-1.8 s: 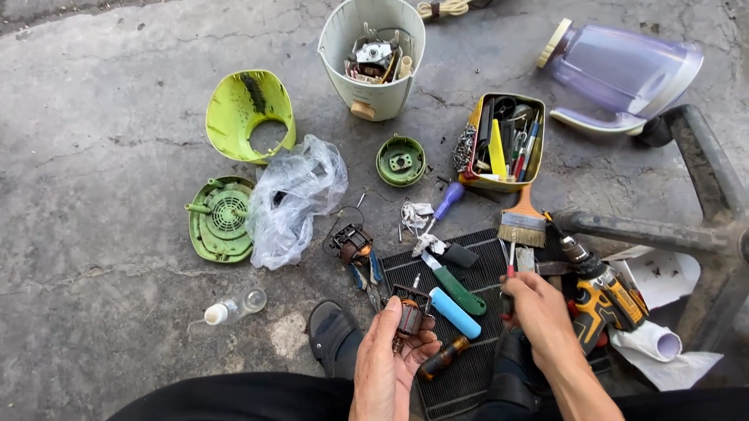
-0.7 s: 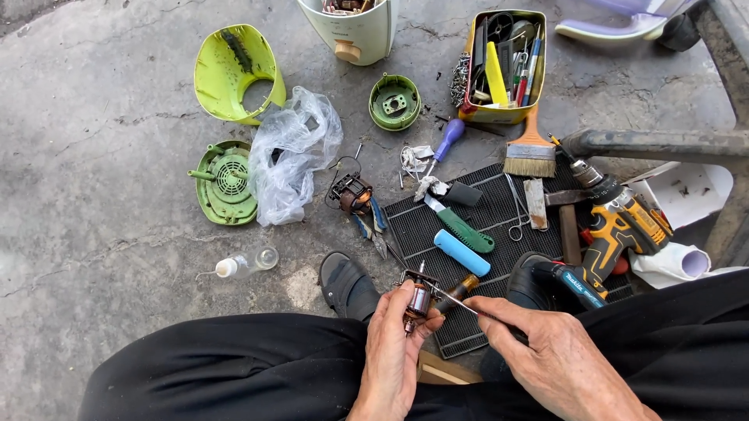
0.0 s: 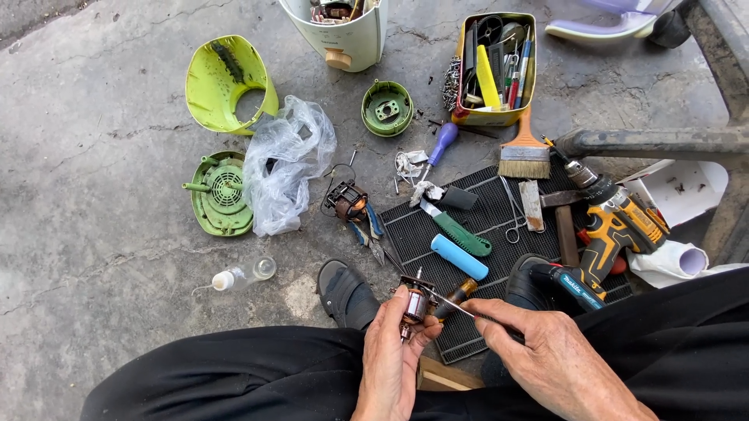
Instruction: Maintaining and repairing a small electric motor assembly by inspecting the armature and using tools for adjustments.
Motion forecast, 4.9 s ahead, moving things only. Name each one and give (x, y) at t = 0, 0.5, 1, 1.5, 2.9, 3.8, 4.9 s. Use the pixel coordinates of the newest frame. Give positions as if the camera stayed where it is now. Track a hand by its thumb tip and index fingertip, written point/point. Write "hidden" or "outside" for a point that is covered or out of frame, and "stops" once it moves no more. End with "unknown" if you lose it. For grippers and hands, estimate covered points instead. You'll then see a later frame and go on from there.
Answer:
motor armature with metal end bracket: (415, 305) (416, 306) (422, 306) (426, 309) (418, 319) (415, 311) (446, 349)
thin screwdriver with red and black handle: (475, 316) (479, 316) (488, 315) (488, 316) (480, 320) (475, 315) (474, 243)
left hand: (398, 291)/(419, 296) (402, 293)/(416, 292) (410, 296)/(419, 291) (422, 303)/(432, 298) (404, 303)/(421, 304) (394, 297)/(425, 302) (465, 389)/(455, 322)
right hand: (487, 329)/(468, 315) (488, 331)/(469, 316) (497, 325)/(476, 312) (498, 332)/(482, 309) (485, 327)/(480, 328) (480, 324)/(472, 325) (463, 366)/(459, 339)

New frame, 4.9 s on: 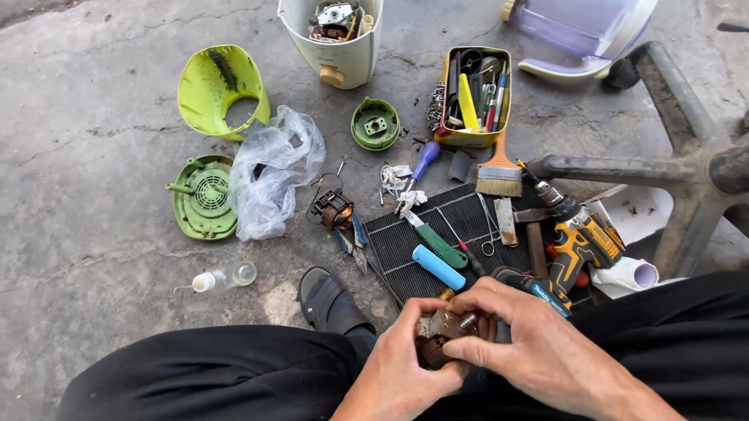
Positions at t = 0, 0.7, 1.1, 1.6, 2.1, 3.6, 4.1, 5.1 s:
motor armature with metal end bracket: (438, 337) (448, 345) (447, 347) (437, 316) (431, 283) (417, 295) stops
hammer with wooden handle: (535, 239) (535, 239) (535, 239) (535, 239) (537, 229) (514, 227) (484, 246) (484, 247)
left hand: (455, 373)/(445, 313) (473, 374)/(472, 341) (474, 389)/(468, 365) (464, 331)/(453, 302) (458, 285)/(440, 263) (446, 295)/(433, 287) stops
right hand: (454, 350)/(450, 327) (452, 371)/(441, 343) (451, 370)/(441, 339) (448, 322)/(441, 302) (530, 245)/(544, 243) (501, 251)/(503, 212) (481, 269)/(469, 228) (483, 268)/(461, 228)

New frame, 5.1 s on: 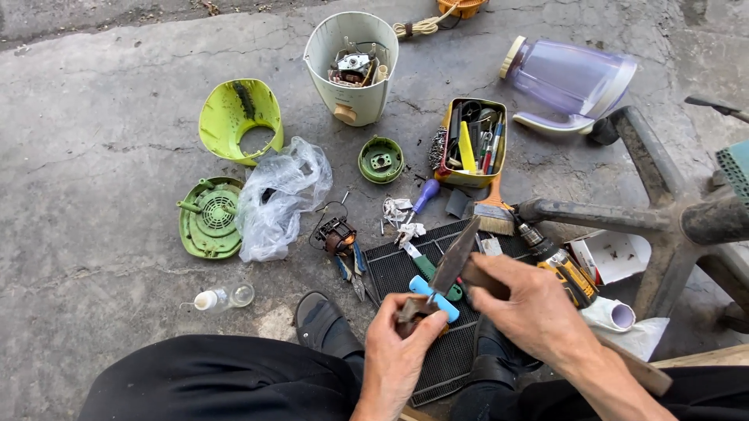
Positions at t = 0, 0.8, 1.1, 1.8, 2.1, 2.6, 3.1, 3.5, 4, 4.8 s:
motor armature with metal end bracket: (413, 316) (418, 317) (415, 318) (409, 317) (405, 315) (410, 312) (406, 315) (406, 312) (420, 318) (401, 326)
hammer with wooden handle: (482, 277) (484, 279) (485, 280) (497, 272) (505, 258) (514, 242) (486, 274) (488, 274) (513, 285) (517, 283)
left hand: (443, 320)/(428, 308) (435, 314)/(429, 312) (434, 316)/(424, 312) (432, 312)/(424, 303) (428, 311)/(417, 303) (433, 312)/(422, 300) (429, 314)/(418, 304) (425, 310)/(416, 300) (393, 295)/(427, 284) (381, 344)/(380, 304)
right hand: (480, 297)/(460, 259) (482, 297)/(468, 264) (483, 299)/(470, 263) (489, 292)/(471, 265) (496, 279)/(484, 239) (503, 263)/(491, 221) (481, 291)/(467, 259) (482, 290)/(468, 261) (505, 289)/(499, 285) (399, 344)/(403, 325)

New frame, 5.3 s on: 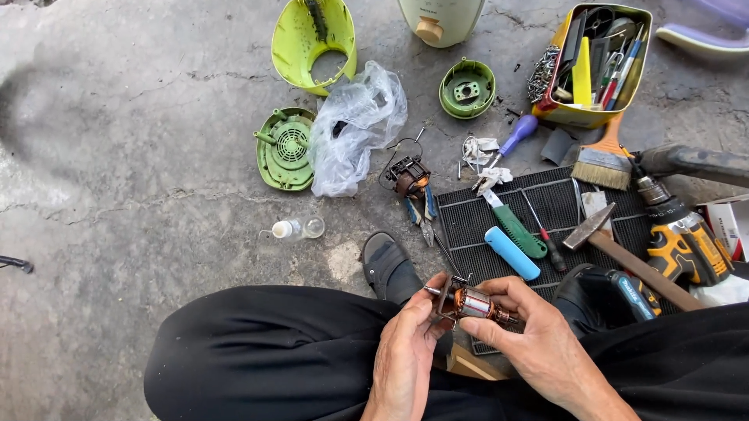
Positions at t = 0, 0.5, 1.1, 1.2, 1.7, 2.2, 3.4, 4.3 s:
motor armature with metal end bracket: (474, 304) (479, 306) (488, 305) (488, 304) (501, 324) (509, 349) (483, 324) (480, 335)
left hand: (422, 306)/(449, 279) (438, 309)/(444, 293) (447, 313)/(447, 290) (457, 316)/(448, 281) (468, 345)/(468, 308) (471, 369)/(477, 323) (441, 310)/(471, 295) (449, 330)/(470, 299)
right hand: (468, 328)/(474, 298) (475, 330)/(476, 294) (481, 332)/(480, 292) (482, 332)/(484, 290) (501, 362)/(508, 302) (504, 389)/(513, 327) (473, 357)/(489, 317) (482, 357)/(474, 348)

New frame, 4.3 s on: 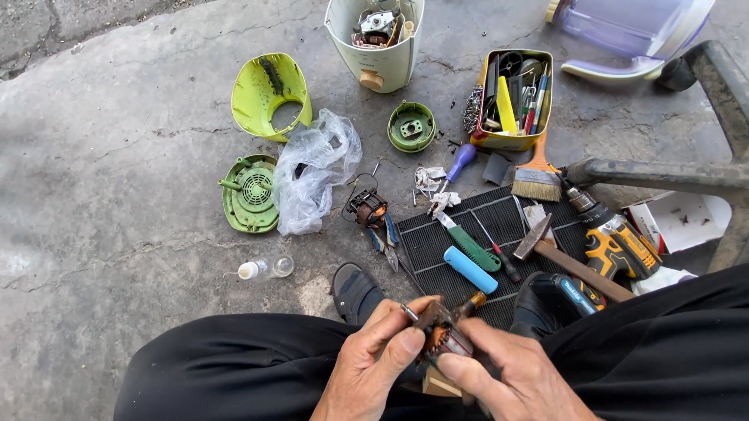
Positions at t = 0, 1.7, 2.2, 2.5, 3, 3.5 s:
motor armature with metal end bracket: (448, 340) (433, 378) (441, 376) (441, 349) (453, 354) (451, 338)
left hand: (417, 337)/(437, 308) (450, 400)/(474, 378) (483, 395)/(480, 359) (483, 347)/(466, 324) (477, 347)/(474, 337) (477, 328)/(469, 324)

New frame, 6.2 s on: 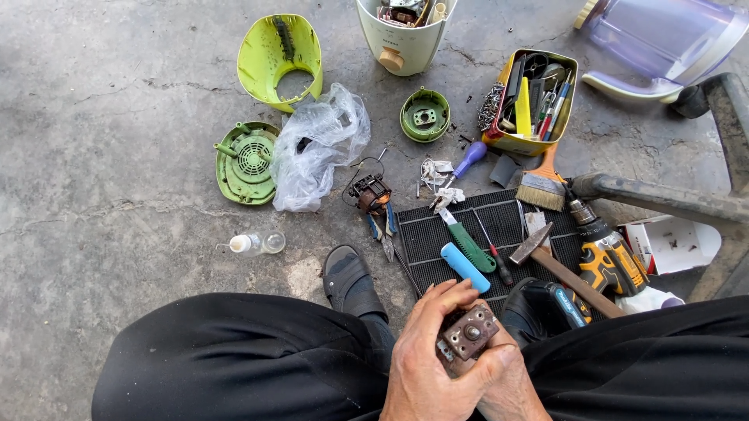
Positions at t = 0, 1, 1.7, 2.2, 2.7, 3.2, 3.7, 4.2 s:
motor armature with metal end bracket: (468, 336) (468, 319) (463, 312) (466, 313) stops
left hand: (503, 360)/(473, 300) (471, 344)/(459, 303) (436, 306)/(439, 297) unknown
right hand: outside/(451, 391) (449, 339)/(451, 302) (457, 343)/(465, 299) unknown

